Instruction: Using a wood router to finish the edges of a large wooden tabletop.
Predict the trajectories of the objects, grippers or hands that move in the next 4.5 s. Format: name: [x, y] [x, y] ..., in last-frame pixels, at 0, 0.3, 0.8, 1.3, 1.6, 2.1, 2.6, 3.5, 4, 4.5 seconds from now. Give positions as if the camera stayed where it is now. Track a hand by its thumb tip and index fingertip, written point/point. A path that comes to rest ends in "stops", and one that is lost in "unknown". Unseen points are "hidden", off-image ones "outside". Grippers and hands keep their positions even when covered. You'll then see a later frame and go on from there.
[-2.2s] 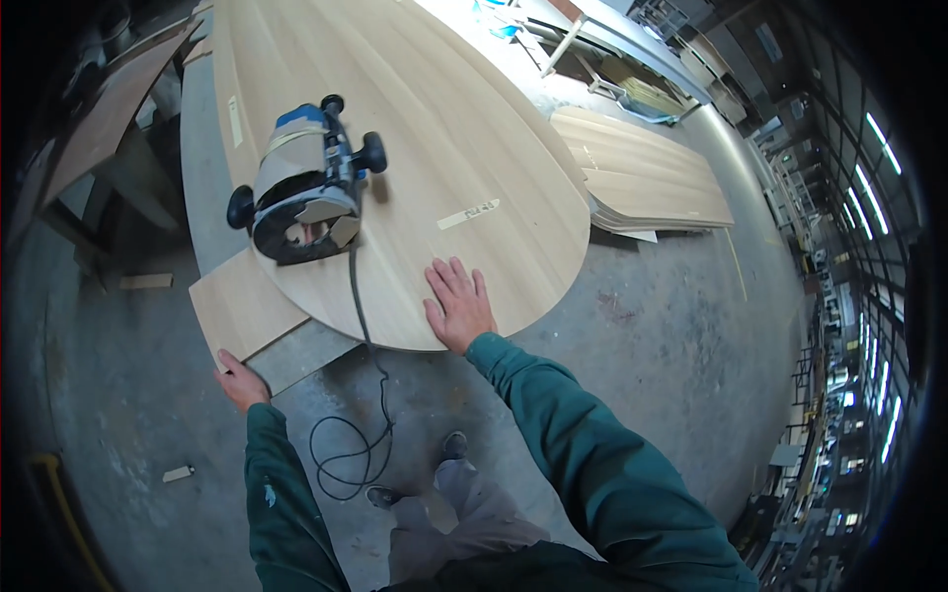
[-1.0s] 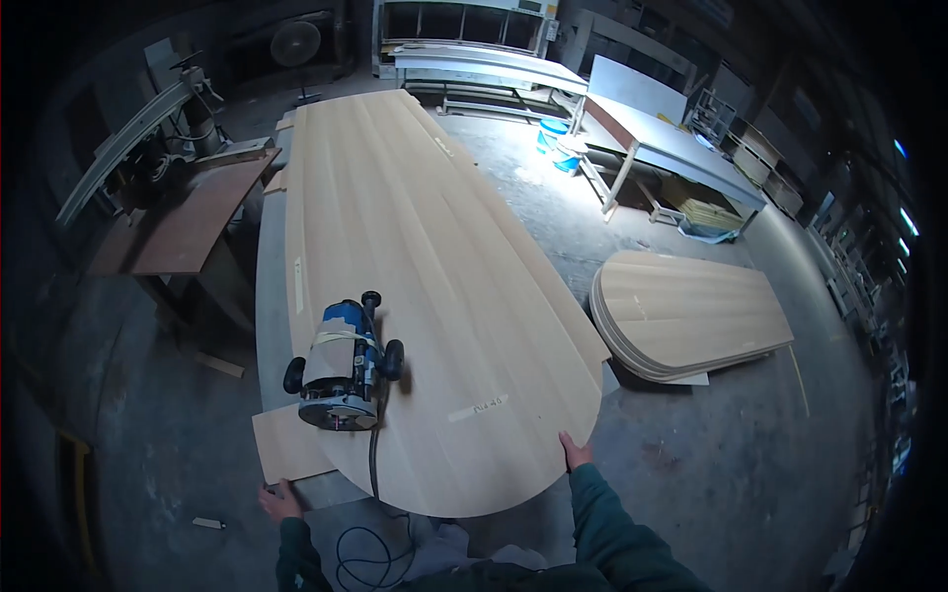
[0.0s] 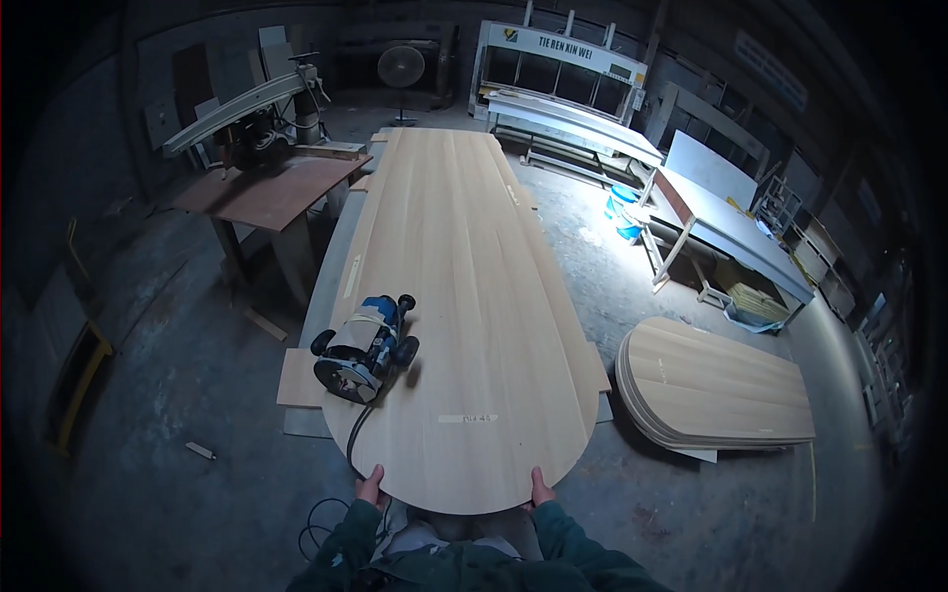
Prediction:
large rounded wooden tabletop: [452, 289] [470, 325] [463, 338] [464, 356] stops
black power cord: [333, 506] [333, 506] [346, 500] [337, 525] [297, 520] [261, 504] [248, 424] [289, 388] [279, 379] [279, 379]
left hand: [378, 464]/[376, 467] [374, 487]/[379, 485] [369, 496]/[373, 502] [345, 535]/[344, 541] [302, 526]/[304, 529] [241, 512]/[240, 512] [229, 426]/[233, 430] [268, 371]/[272, 362] [310, 457]/[328, 433] [316, 459]/[333, 433]
right hand: [535, 467]/[524, 482] [543, 486]/[536, 500] [540, 496]/[532, 506] [463, 512]/[465, 525] [411, 461]/[412, 470] [435, 355]/[436, 366] [425, 349]/[424, 365] [375, 446]/[395, 443] [269, 591]/outside outside

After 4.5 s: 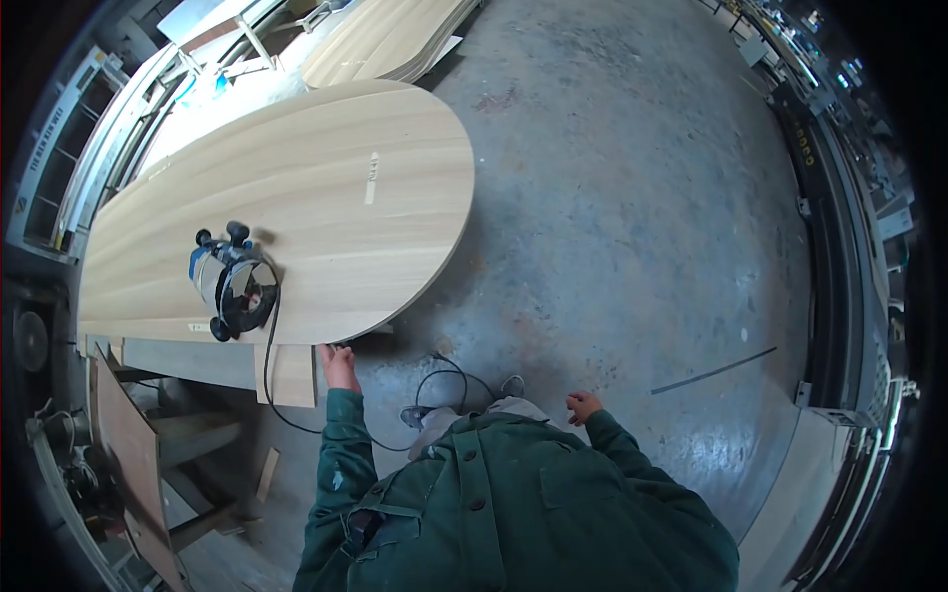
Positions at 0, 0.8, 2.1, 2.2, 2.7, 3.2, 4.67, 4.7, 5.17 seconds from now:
left hand: [348, 351]/[321, 335] [391, 207]/[359, 198] [386, 135]/[360, 141] unknown
right hand: [565, 400]/[566, 398] [606, 360]/[605, 361] [570, 65]/[558, 73] [567, 59]/[554, 68] [579, 61]/[556, 52] [568, 54]/[557, 65] stops

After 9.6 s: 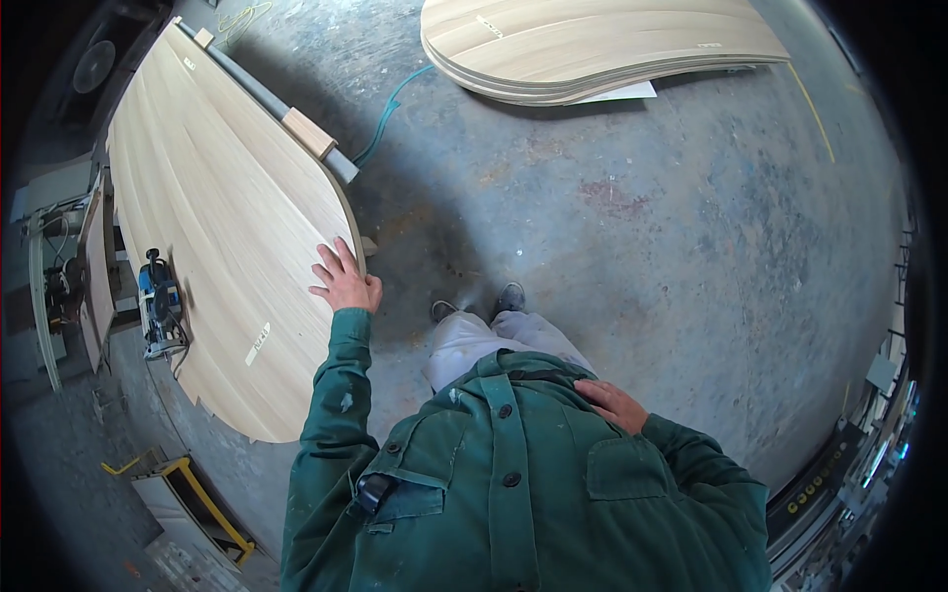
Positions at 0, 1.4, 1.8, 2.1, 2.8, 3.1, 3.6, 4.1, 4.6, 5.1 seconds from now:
left hand: [367, 282]/[337, 241] [350, 233]/[321, 189] [351, 235]/[321, 188] [352, 234]/[322, 189] [363, 232]/[323, 195] [367, 233]/[325, 192] [362, 234]/[326, 191] [348, 199]/[313, 167] [343, 193]/[307, 164] [331, 187]/[299, 157]
right hand: [590, 430]/[578, 402] [587, 419]/[572, 385] [581, 417]/[567, 383] [580, 422]/[567, 386] [573, 428]/[564, 397] [583, 432]/[576, 401] [578, 437]/[570, 411] [579, 437]/[573, 411] [590, 412]/[582, 387] [596, 308]/[585, 291]

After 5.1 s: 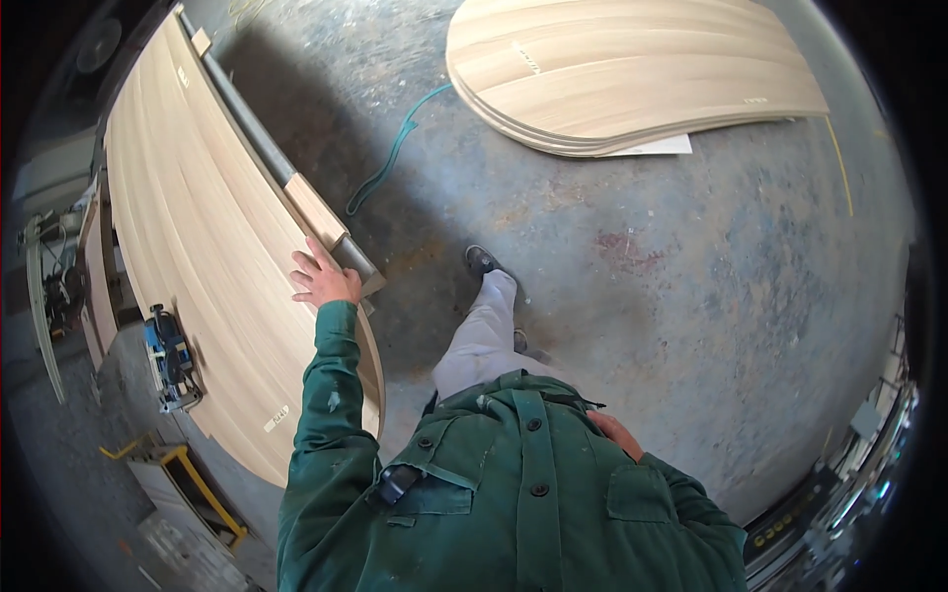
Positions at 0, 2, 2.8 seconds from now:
left hand: [344, 275]/[307, 241] [374, 354]/[322, 341] [373, 360]/[321, 342]
right hand: [592, 439]/[585, 414] [724, 314]/[699, 295] [724, 323]/[707, 304]

